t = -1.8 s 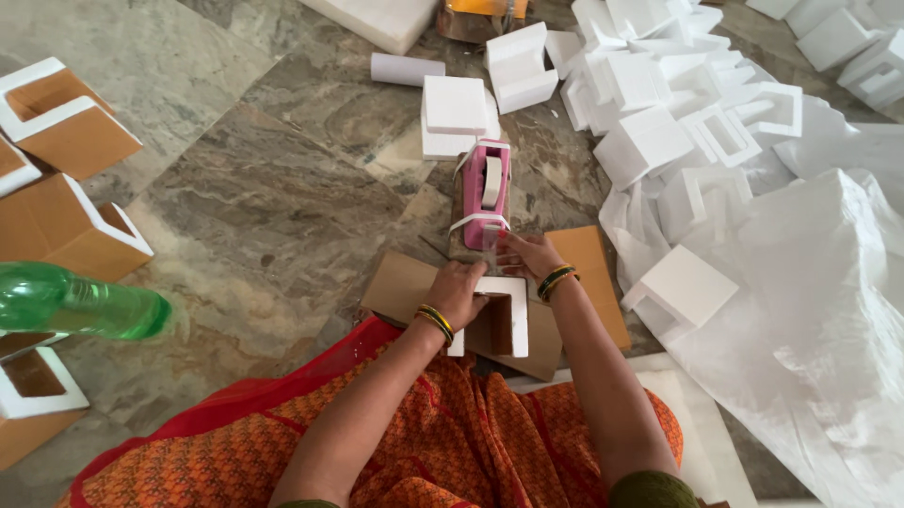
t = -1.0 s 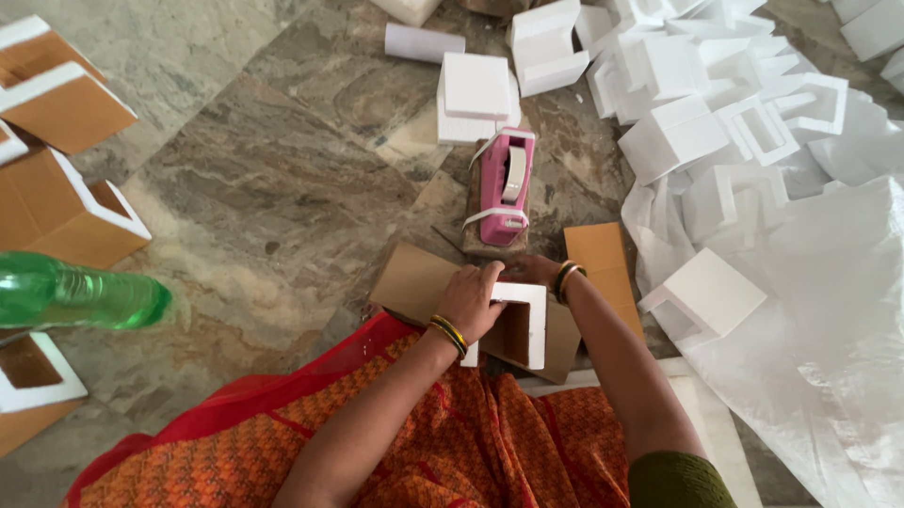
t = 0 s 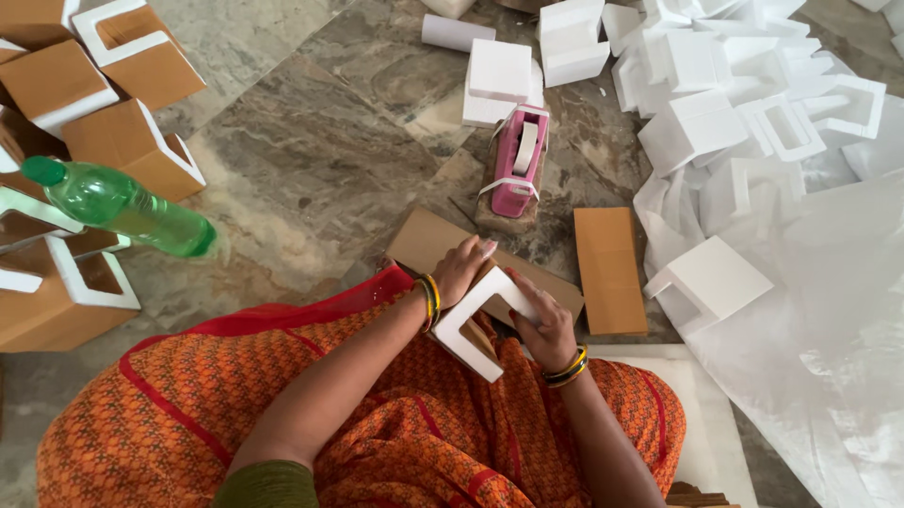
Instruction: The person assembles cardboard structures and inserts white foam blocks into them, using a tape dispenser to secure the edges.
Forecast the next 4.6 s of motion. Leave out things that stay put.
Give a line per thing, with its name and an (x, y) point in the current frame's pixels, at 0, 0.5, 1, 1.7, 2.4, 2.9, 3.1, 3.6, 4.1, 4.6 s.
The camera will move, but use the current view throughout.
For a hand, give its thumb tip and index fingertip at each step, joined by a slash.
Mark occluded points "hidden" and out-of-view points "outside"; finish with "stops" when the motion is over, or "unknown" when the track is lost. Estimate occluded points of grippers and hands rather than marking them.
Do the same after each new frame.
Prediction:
cardboard-wrapped foam U-block: (483, 319) (477, 315) (486, 320) (483, 311) outside hidden hidden hidden hidden hidden
white U-shaped foam block: (712, 282) (712, 282) (712, 282) (712, 282) (712, 282) (712, 282) (715, 268) (636, 253) (520, 272) (532, 270)
left hand: (488, 244)/(475, 239) (450, 254)/(459, 273) (458, 262)/(462, 288) (445, 258)/(469, 280) (451, 254)/(456, 263) (458, 265)/(454, 272) (457, 274)/(452, 274) (425, 254)/(410, 225) stops
right hand: (517, 314)/(516, 272) (531, 319)/(521, 304) (487, 325)/(477, 327) (511, 359)/(504, 331) outside (683, 309)/(720, 282) (690, 303)/(727, 268) (621, 303)/(663, 274) (528, 281)/(553, 230) (560, 279)/(594, 249)

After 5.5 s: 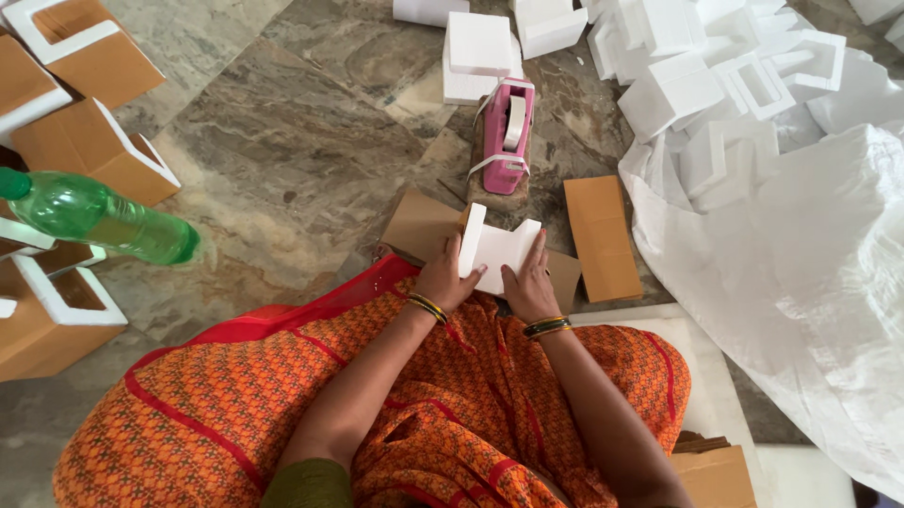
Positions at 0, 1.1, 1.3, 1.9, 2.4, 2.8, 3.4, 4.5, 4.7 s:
white U-shaped foam block: (497, 251) (493, 246) (484, 277) (470, 233) (466, 233) (497, 241) (495, 258) (496, 250) (499, 244)
long brown cardboard strip: (463, 233) (478, 282) (494, 295) (459, 232) (458, 229) (468, 227) (473, 293) (474, 320) (475, 318)
short orange-brown cardboard sheet: (602, 238) (600, 183) (509, 233) (515, 246) (507, 243) (496, 249) (495, 257) (486, 254) (487, 251)
left hand: (485, 267)/(457, 230) (469, 259)/(447, 226) (466, 257)/(451, 229) (478, 248)/(454, 228) (474, 252)/(447, 229) (480, 258)/(455, 231) (464, 260)/(451, 223) (483, 234)/(487, 213) (490, 237)/(491, 203)
right hand: (504, 268)/(550, 232) (575, 235)/(619, 188) (525, 286)/(529, 225) (482, 292)/(477, 253) (487, 306)/(483, 268) (501, 288)/(510, 292) (578, 239)/(576, 222) (513, 244)/(527, 196) (515, 238)/(516, 209)

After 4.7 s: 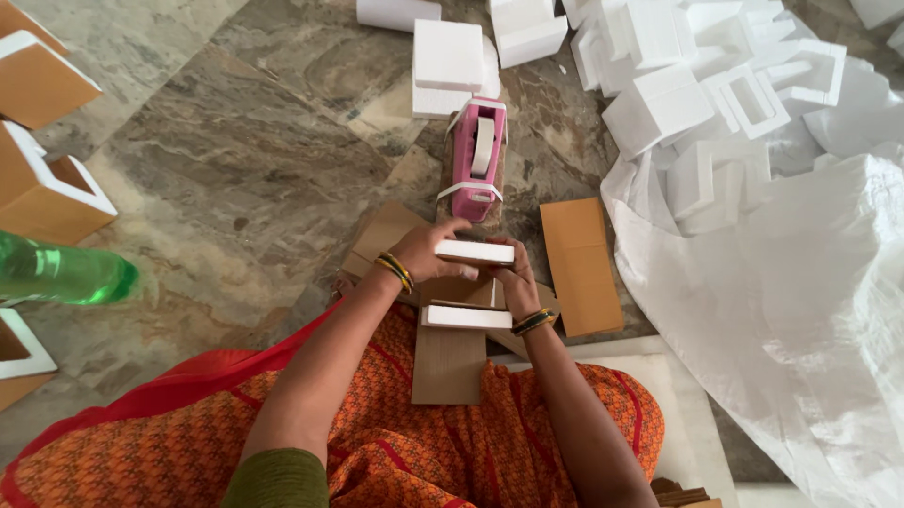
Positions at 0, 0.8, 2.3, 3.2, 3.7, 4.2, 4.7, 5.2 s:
white U-shaped foam block: (470, 285) (466, 291) (445, 278) (452, 278) stops
long brown cardboard strip: (449, 357) (445, 360) (427, 347) stops
short orange-brown cardboard sheet: (460, 288) (466, 288) (445, 273) (452, 275) stops
left hand: (464, 273)/(466, 234) (478, 242)/(475, 215) (470, 253)/(447, 224) (457, 249)/(459, 233) (460, 254)/(458, 234) (471, 262)/(462, 234) stops
right hand: (493, 270)/(494, 240) (483, 265)/(490, 242) (488, 263)/(483, 258) (491, 257)/(493, 261) (484, 277)/(480, 279) (488, 276)/(482, 277) (482, 273)/(476, 273) (495, 260)/(490, 261)

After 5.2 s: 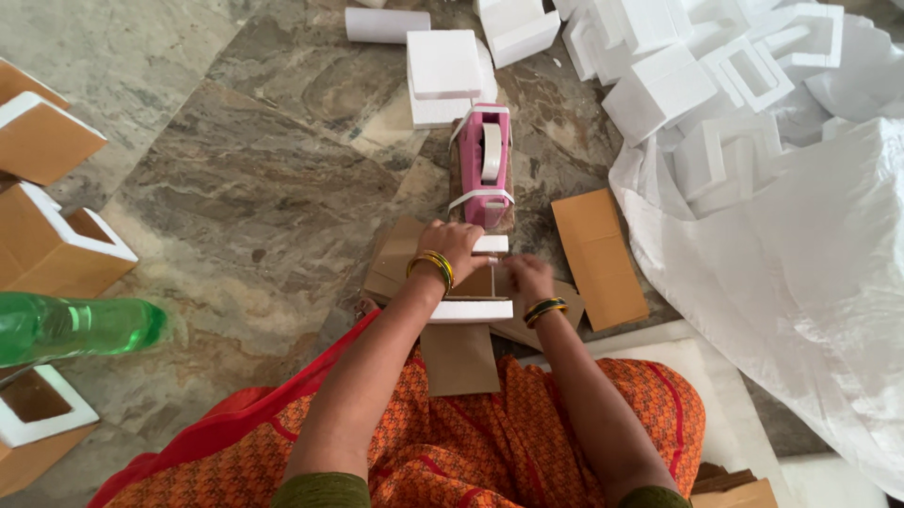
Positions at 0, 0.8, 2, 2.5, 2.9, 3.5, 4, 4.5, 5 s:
white U-shaped foam block: (472, 284) (476, 289) (487, 286) (491, 287) (500, 292) stops
long brown cardboard strip: (459, 354) (461, 357) (468, 358) (473, 359) (488, 363) (482, 362) (479, 360) stops
short orange-brown cardboard sheet: (473, 284) (474, 289) (488, 288) (485, 285) (493, 294) (491, 285) (496, 289) stops
left hand: (491, 260)/(474, 242) (491, 266)/(476, 244) (486, 261)/(487, 239) (472, 264)/(469, 235) (477, 265)/(464, 251) (484, 190)/(475, 194) (482, 270)/(448, 230) (474, 271)/(458, 224) (485, 277)/(469, 245)
right hand: (509, 259)/(504, 261) (495, 230)/(495, 234) (498, 272)/(495, 255) (514, 267)/(507, 239) (504, 269)/(498, 243) (500, 265)/(498, 242) (500, 265)/(498, 240) (506, 268)/(500, 243) (507, 269)/(503, 243)

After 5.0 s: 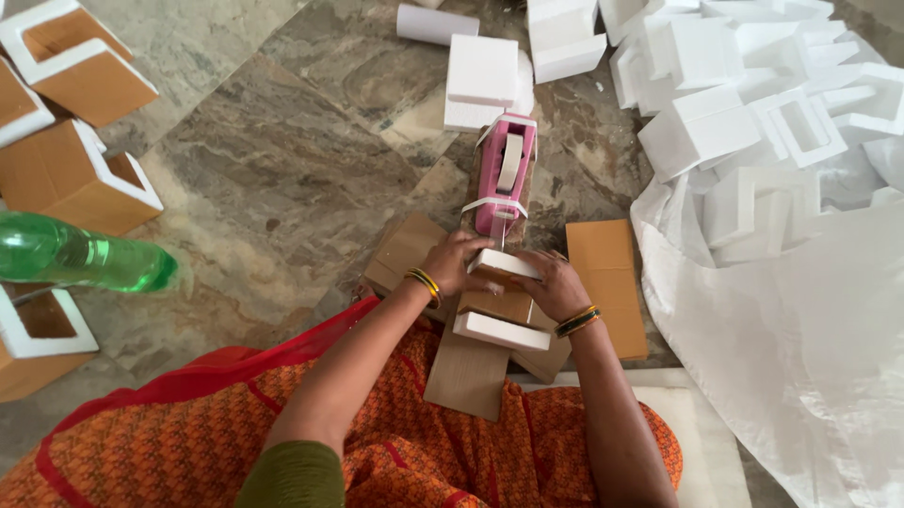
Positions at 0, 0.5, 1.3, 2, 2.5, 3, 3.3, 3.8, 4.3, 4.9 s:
white U-shaped foam block: (504, 299) (508, 298) (509, 298) (511, 296) (508, 304) (531, 316) (504, 295) (483, 364) (478, 329) (484, 313)
long brown cardboard strip: (468, 368) (469, 369) (472, 368) (455, 361) (436, 278) (478, 185) (504, 165) (472, 297) (487, 279) (496, 305)
short orange-brown cardboard sheet: (499, 302) (502, 295) (501, 296) (504, 291) (524, 305) (528, 340) (499, 333) (473, 394) (472, 333) (488, 315)
left hand: (494, 284)/(485, 250) (504, 228)/(495, 234) (465, 264)/(467, 239) (505, 270)/(491, 246) (501, 286)/(510, 260) (539, 332)/(557, 266) (429, 349)/(400, 248) (448, 329)/(448, 281) (470, 309)/(472, 255) (487, 276)/(487, 270)
right hand: (517, 279)/(517, 253) (518, 279)/(519, 253) (516, 278)/(518, 253) (556, 289)/(563, 256) (546, 307)/(554, 262) (539, 292)/(541, 266) (515, 321)/(516, 296) (515, 312)/(493, 290) (500, 288)/(491, 269) (495, 287)/(505, 254)

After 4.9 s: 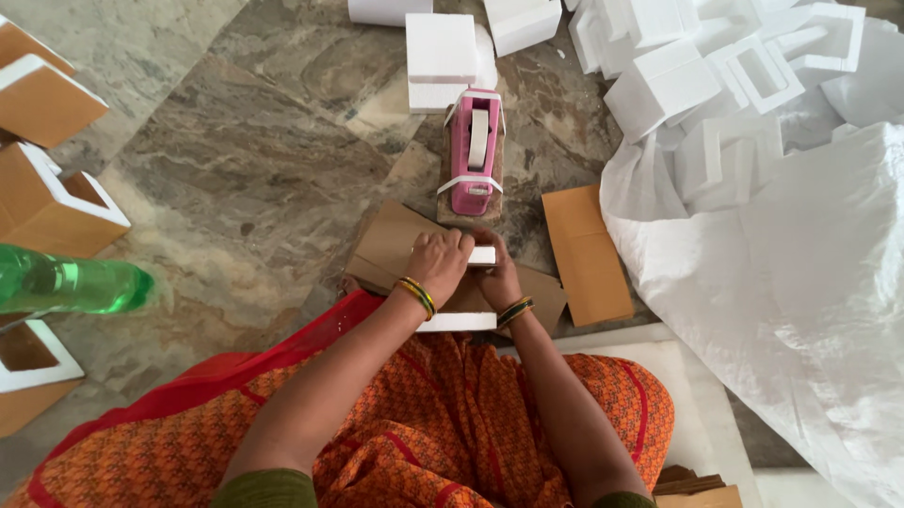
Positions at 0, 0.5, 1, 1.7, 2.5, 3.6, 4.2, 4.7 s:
white U-shaped foam block: (462, 292) (453, 282) (454, 283) (459, 282) (461, 274) (458, 256) (457, 261) (453, 276)
long brown cardboard strip: (473, 282) (430, 278) (431, 280) (433, 284) (450, 285) (454, 294) (457, 299) (452, 285)
short orange-brown cardboard sheet: (466, 294) (453, 282) (454, 285) (455, 284) (465, 274) (457, 257) (458, 266) (456, 276)
left hand: (461, 255)/(460, 249) (413, 211)/(404, 194) (422, 230)/(432, 219) (434, 230)/(446, 225) (470, 253)/(466, 233) (469, 235)/(460, 213) (473, 248)/(463, 214) (473, 253)/(463, 230)
right hand: (471, 266)/(476, 232) (467, 264)/(470, 238) (468, 266)/(470, 232) (497, 235)/(485, 215) (549, 218)/(506, 220) (482, 167)/(476, 166) (494, 251)/(487, 253) (510, 220)/(501, 221)

